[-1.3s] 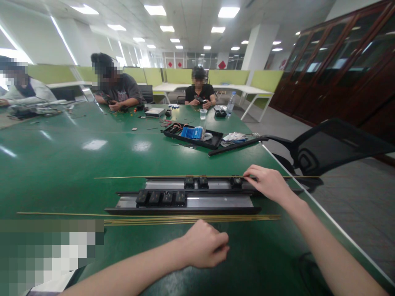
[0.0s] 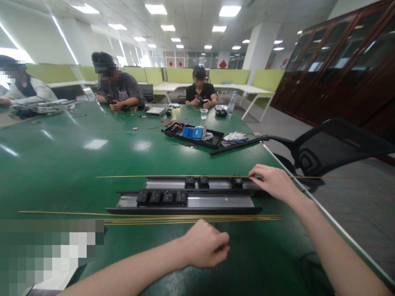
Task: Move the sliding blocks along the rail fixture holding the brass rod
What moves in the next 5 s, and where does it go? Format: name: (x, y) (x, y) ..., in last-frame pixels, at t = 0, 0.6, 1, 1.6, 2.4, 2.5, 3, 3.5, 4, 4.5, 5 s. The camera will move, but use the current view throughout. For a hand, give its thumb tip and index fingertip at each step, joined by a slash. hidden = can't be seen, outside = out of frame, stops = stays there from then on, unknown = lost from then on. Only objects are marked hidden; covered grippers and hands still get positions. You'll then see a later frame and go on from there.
right hand: (252, 176)/(251, 178) (256, 176)/(255, 178) (258, 176)/(257, 178) (259, 176)/(258, 178) (262, 176)/(261, 178) (262, 176)/(261, 178) (263, 176)/(262, 178) (264, 176)/(263, 178) (265, 176)/(264, 178) (266, 176)/(266, 178) (269, 176)/(268, 178)

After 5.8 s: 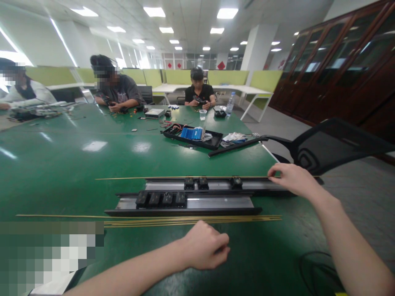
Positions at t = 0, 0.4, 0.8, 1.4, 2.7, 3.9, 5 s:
right hand: (271, 176)/(270, 177) (272, 177)/(272, 177) (274, 177)/(274, 177) (276, 176)/(275, 177) (279, 176)/(278, 177) (280, 176)/(279, 176) (286, 176)/(285, 176)

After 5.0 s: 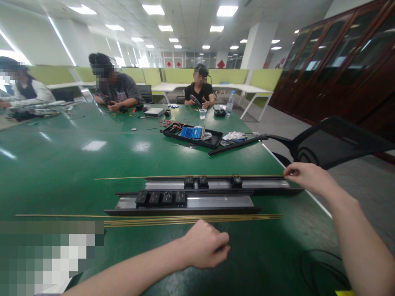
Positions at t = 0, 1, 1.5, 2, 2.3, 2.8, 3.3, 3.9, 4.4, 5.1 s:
right hand: (286, 175)/(285, 175) (292, 176)/(293, 175) (293, 175)/(296, 176) (296, 175)/(300, 175) (301, 175)/(303, 176) (305, 174)/(308, 174) (310, 174)/(313, 175) (313, 175)/(318, 175) (316, 173)/(322, 174) (315, 173)/(324, 174)

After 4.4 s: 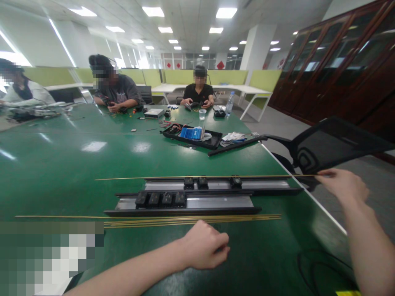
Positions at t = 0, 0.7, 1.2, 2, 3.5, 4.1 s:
right hand: (315, 173)/(321, 174) (314, 173)/(323, 174) (317, 173)/(326, 175) (322, 174)/(333, 175) (244, 176)/(240, 178) (244, 177)/(241, 178)

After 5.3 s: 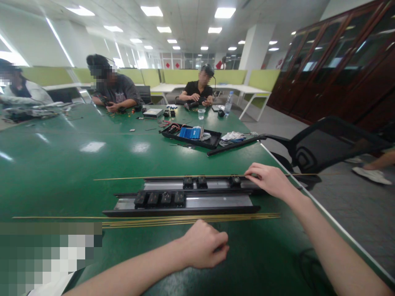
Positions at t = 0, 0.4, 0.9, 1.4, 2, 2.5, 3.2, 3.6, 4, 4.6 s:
right hand: (248, 175)/(246, 177) (250, 175)/(248, 177) (253, 175)/(251, 177) (254, 174)/(253, 177) (257, 174)/(258, 177) (260, 175)/(260, 177) (264, 175)/(264, 177) (265, 175)/(265, 177) (268, 175)/(267, 176) (272, 175)/(271, 176)

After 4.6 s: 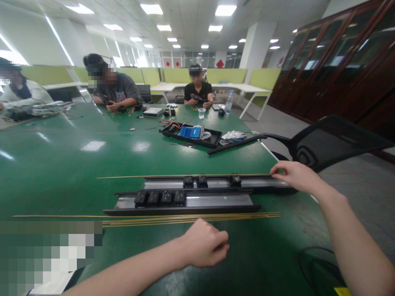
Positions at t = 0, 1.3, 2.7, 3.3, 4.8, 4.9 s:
right hand: (272, 174)/(272, 175) (280, 174)/(280, 174) (287, 174)/(288, 173) (287, 174)/(287, 174) (290, 174)/(291, 174) (291, 174)/(291, 174)

